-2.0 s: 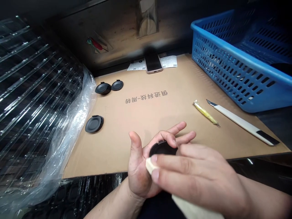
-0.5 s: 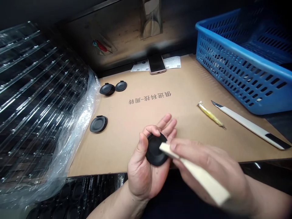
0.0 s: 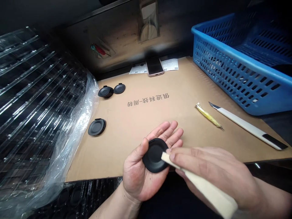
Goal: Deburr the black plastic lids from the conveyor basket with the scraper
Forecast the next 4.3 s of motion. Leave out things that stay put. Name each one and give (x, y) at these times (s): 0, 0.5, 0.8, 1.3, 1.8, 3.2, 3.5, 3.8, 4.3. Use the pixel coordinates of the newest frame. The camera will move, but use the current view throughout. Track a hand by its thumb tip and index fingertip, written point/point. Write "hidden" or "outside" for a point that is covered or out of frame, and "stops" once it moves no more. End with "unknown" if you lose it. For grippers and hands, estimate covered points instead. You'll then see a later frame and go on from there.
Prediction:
black plastic lid: (156, 155) (160, 158) (154, 154) (160, 157) (135, 151) (164, 149) (164, 149) (165, 152) (164, 149)
cream half-round pad: (201, 184) (200, 165) (193, 192) (173, 192) (190, 142) (175, 139) stops
yellow scraper: (209, 116) (209, 116) (209, 116) (209, 116) (209, 116) (197, 131) (195, 144) (188, 156) (211, 120)
left hand: (148, 136)/(169, 124) (151, 134)/(174, 124) (137, 132)/(170, 118) (154, 138)/(173, 139) (131, 132)/(135, 137) (173, 156)/(168, 134) (173, 157)/(168, 135) (175, 162)/(172, 136) (175, 158)/(170, 136)
right hand: (187, 183)/(170, 154) (184, 163)/(171, 147) (197, 188)/(182, 184) (180, 197)/(166, 200) (190, 143)/(173, 130) (181, 138)/(177, 129) (175, 142)/(172, 138) (171, 148)/(164, 151) (208, 124)/(196, 115)

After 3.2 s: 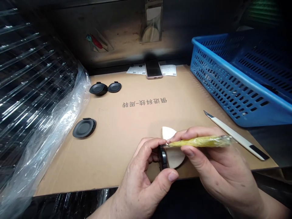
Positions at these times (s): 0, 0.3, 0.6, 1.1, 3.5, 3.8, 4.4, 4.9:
black plastic lid: (163, 158) (163, 158) (164, 162) (163, 157) (88, 125) (82, 127) stops
black plastic lid: hidden hidden hidden hidden hidden (211, 187) (145, 158) (161, 166)
cream half-round pad: (173, 148) (173, 148) (173, 148) (173, 148) (173, 148) (173, 148) (206, 192) outside
yellow scraper: (201, 142) (201, 156) (194, 170) (211, 131) (195, 130) stops
left hand: (175, 168)/(169, 143) (174, 169)/(169, 144) (177, 175)/(174, 145) (176, 169)/(170, 145) (91, 128)/(80, 108) unknown
right hand: (184, 148)/(181, 139) (179, 153)/(176, 148) (175, 160)/(167, 163) (208, 134)/(198, 124) unknown

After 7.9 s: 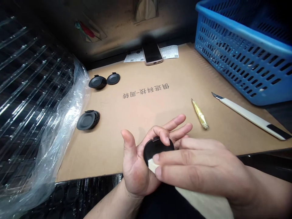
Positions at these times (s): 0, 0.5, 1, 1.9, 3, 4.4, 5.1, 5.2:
black plastic lid: (158, 153) (158, 145) (156, 148) (159, 150) (151, 171) (160, 147) (171, 149) (171, 149)
cream half-round pad: hidden (180, 201) (199, 157) (218, 190) (178, 117) stops
white utility knife: (251, 117) (251, 117) (251, 117) (251, 117) (251, 117) hidden (245, 116) (243, 116)
left hand: (123, 125)/(169, 147) (119, 133)/(165, 144) (143, 126)/(163, 126) (136, 129)/(171, 114) (121, 152)/(171, 121) (145, 145)/(159, 124) (159, 150)/(165, 128) (159, 149)/(167, 128)

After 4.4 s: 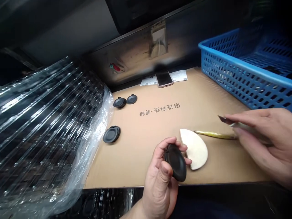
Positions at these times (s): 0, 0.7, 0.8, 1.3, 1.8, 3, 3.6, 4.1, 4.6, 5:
black plastic lid: (175, 162) (185, 165) (185, 165) (185, 165) (185, 166) (180, 164) (169, 158) (174, 164) (181, 169) (183, 169)
white utility knife: hidden (249, 139) (249, 139) (247, 138) (249, 138) (241, 142) (193, 157) (199, 167) (202, 172) (203, 174)
left hand: (164, 159)/(173, 141) (174, 165)/(178, 146) (175, 164)/(180, 146) (176, 164)/(181, 147) (178, 164)/(183, 146) (162, 149)/(184, 148) (176, 173)/(166, 138) (171, 169)/(172, 147) (173, 166)/(186, 158) (175, 165)/(186, 159)

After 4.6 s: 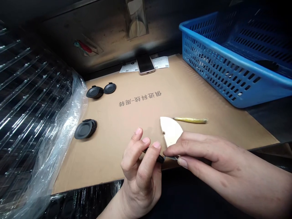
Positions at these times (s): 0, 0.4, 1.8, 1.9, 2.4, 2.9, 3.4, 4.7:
black plastic lid: (157, 157) (159, 157) (162, 159) (163, 160) (149, 157) (144, 160) (143, 160) (149, 171)
white utility knife: (176, 158) (177, 159) (176, 160) (176, 160) (213, 142) (204, 110) (217, 122) (217, 122)
left hand: (152, 155)/(160, 146) (154, 154)/(162, 147) (153, 153)/(163, 148) (153, 154)/(164, 148) (129, 149)/(151, 130) (128, 137)/(158, 130) (137, 137)/(160, 130) (143, 142)/(168, 138)
right hand: (180, 153)/(163, 160) (181, 156)/(160, 154) (180, 155)/(166, 164) (180, 156)/(166, 166) (186, 139)/(176, 129) (200, 109)/(191, 103) (187, 137)/(172, 130) (172, 134)/(174, 152)

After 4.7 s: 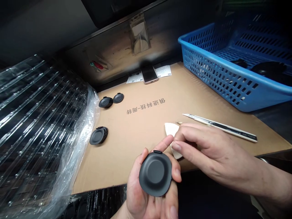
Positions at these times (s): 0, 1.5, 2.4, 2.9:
black plastic lid: (156, 174) (162, 173) (165, 159) (155, 157)
left hand: (149, 147)/(172, 143) (144, 146)/(172, 137) (147, 147)/(166, 132) (140, 146)/(156, 132)
right hand: (174, 140)/(177, 156) (171, 157)/(169, 167) (166, 144)/(171, 151) (162, 144)/(158, 150)

